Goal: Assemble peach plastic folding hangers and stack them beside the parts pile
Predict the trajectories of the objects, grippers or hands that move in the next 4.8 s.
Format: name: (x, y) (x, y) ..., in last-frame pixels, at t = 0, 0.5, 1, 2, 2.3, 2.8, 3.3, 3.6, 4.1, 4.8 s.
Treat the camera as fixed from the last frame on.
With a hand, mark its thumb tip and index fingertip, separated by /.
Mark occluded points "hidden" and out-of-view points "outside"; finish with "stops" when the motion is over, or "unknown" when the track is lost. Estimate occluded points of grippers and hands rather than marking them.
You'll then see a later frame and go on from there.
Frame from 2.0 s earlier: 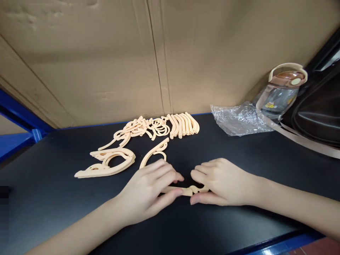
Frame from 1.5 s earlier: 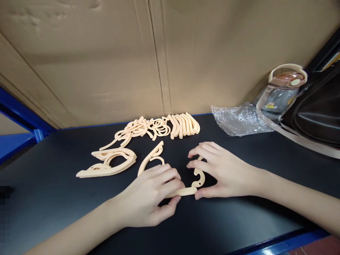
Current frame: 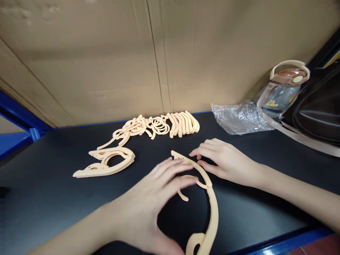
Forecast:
peach plastic folding hanger: (205, 195) (204, 189) (187, 167) (181, 180) (182, 181) (181, 181) (108, 139) (100, 148) (108, 156) (105, 158)
left hand: outside/(202, 187) (191, 250)/(214, 226) (174, 180)/(177, 182) (182, 196)/(186, 160) (182, 199)/(186, 160) (181, 197)/(185, 159) (118, 151)/(120, 130) (100, 160)/(107, 139) (101, 169)/(109, 143) (96, 170)/(107, 143)
right hand: (199, 161)/(192, 159) (196, 170)/(189, 162) (195, 161)/(188, 158) (193, 207)/(179, 182) (193, 207)/(178, 183) (195, 208)/(177, 182) (193, 191)/(182, 172) (193, 188)/(183, 174) stops

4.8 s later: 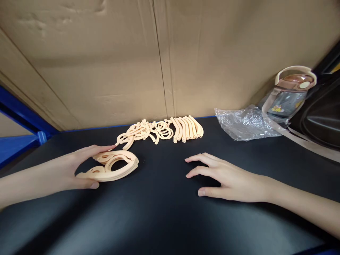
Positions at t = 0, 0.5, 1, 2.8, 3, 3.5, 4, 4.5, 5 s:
peach notched hanger end piece: hidden hidden hidden hidden hidden hidden (131, 130) (185, 168) (193, 183)
left hand: (102, 174)/(112, 147) (103, 174)/(110, 152) (103, 173)/(110, 152) (119, 147)/(115, 135) (143, 141)/(137, 131) (147, 134)/(140, 141) (135, 129)/(132, 135) (166, 153)/(159, 168) (174, 169)/(163, 179)
right hand: (201, 196)/(188, 180) (202, 197)/(189, 180) (202, 197)/(189, 180) (201, 196)/(188, 181) (202, 195)/(189, 181) (205, 197)/(189, 180) (205, 197)/(189, 180) (198, 176)/(201, 170) (201, 175)/(199, 170)

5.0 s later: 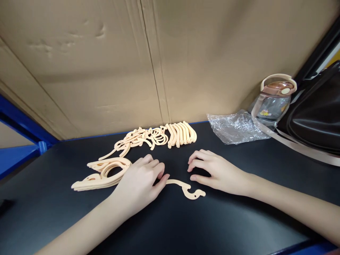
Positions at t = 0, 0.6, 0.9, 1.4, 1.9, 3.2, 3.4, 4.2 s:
peach notched hanger end piece: hidden hidden (130, 138) (132, 133) (179, 170) (181, 180) stops
peach plastic hanger hook: hidden hidden hidden hidden hidden hidden (157, 137) (165, 146)
left hand: (167, 174)/(157, 184) (119, 140)/(120, 137) (123, 144)/(122, 145) (124, 142)/(121, 142) (157, 172)/(157, 174) (153, 143)/(151, 145) (156, 136)/(154, 139) (162, 155)/(161, 159)
right hand: (192, 179)/(190, 175) (194, 181)/(190, 175) (193, 181)/(189, 175) (194, 181)/(189, 174) (193, 179)/(191, 173) (196, 171)/(191, 172) stops

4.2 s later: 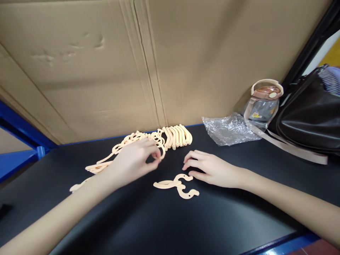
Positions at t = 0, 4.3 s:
peach plastic hanger hook: (161, 149) (171, 187)
left hand: (158, 158)/(157, 161) (140, 199)/(149, 171)
right hand: (191, 173)/(185, 173) (191, 157)/(182, 143)

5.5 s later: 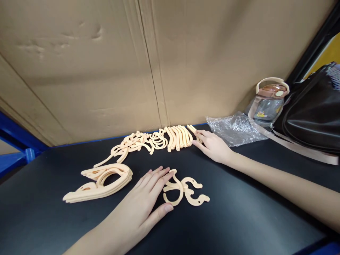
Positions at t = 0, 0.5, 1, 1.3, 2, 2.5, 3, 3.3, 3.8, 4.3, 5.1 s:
peach plastic hanger hook: (180, 193) (180, 193) (182, 198) (183, 198) (182, 203) stops
peach curved hanger arm: (193, 132) (195, 133) (210, 146) (210, 147) (178, 169) (182, 166) (181, 169) (181, 169) (180, 173) (182, 169) (195, 170)
peach curved hanger arm: (196, 131) (197, 131) (215, 145) (214, 147) (177, 165) (181, 162) (179, 162) stops
left hand: (171, 204)/(175, 174) (171, 205)/(176, 174) (175, 220)/(184, 185) (175, 219)/(184, 185) (171, 203)/(179, 182) (166, 199)/(174, 172) (168, 199)/(174, 172) (167, 197)/(175, 173) (166, 190)/(172, 181) (167, 195)/(176, 190) (160, 185)/(164, 162)
right hand: (193, 142)/(193, 136) (193, 143)/(198, 141) (207, 144)/(216, 146) (213, 148)/(214, 147) (187, 167)/(192, 171) (188, 155)/(189, 160) (184, 169)/(191, 167) (190, 168)/(191, 168) (185, 171)/(187, 170) (187, 172)/(188, 173) (188, 168)/(178, 160)

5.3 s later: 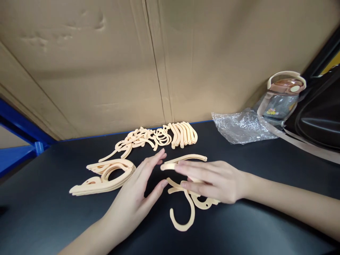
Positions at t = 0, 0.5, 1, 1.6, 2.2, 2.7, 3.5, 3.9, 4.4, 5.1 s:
peach plastic hanger hook: (190, 210) (190, 210) (188, 215) (187, 223) (186, 185) (180, 170) (186, 162) (185, 163) stops
peach curved hanger arm: (181, 169) (174, 166) (159, 165) (142, 201) (157, 187) (157, 196) (159, 198) (161, 191) (163, 191) (161, 187)
left hand: (163, 180)/(165, 153) (161, 175)/(166, 165) (147, 159)/(151, 157) (151, 161)/(158, 166) (166, 181)/(159, 204) (169, 195)/(161, 210) (164, 200)/(174, 202) (173, 199)/(182, 189) (180, 200)/(186, 195) (177, 196)/(183, 190)
right hand: (193, 186)/(176, 175) (191, 177)/(180, 173) (190, 182)/(181, 178) (187, 208)/(175, 200) (190, 175)/(182, 176) (188, 172)/(184, 175) (186, 174)/(182, 164) (186, 174)/(178, 166) (185, 177)/(181, 170) (184, 177)/(181, 171)

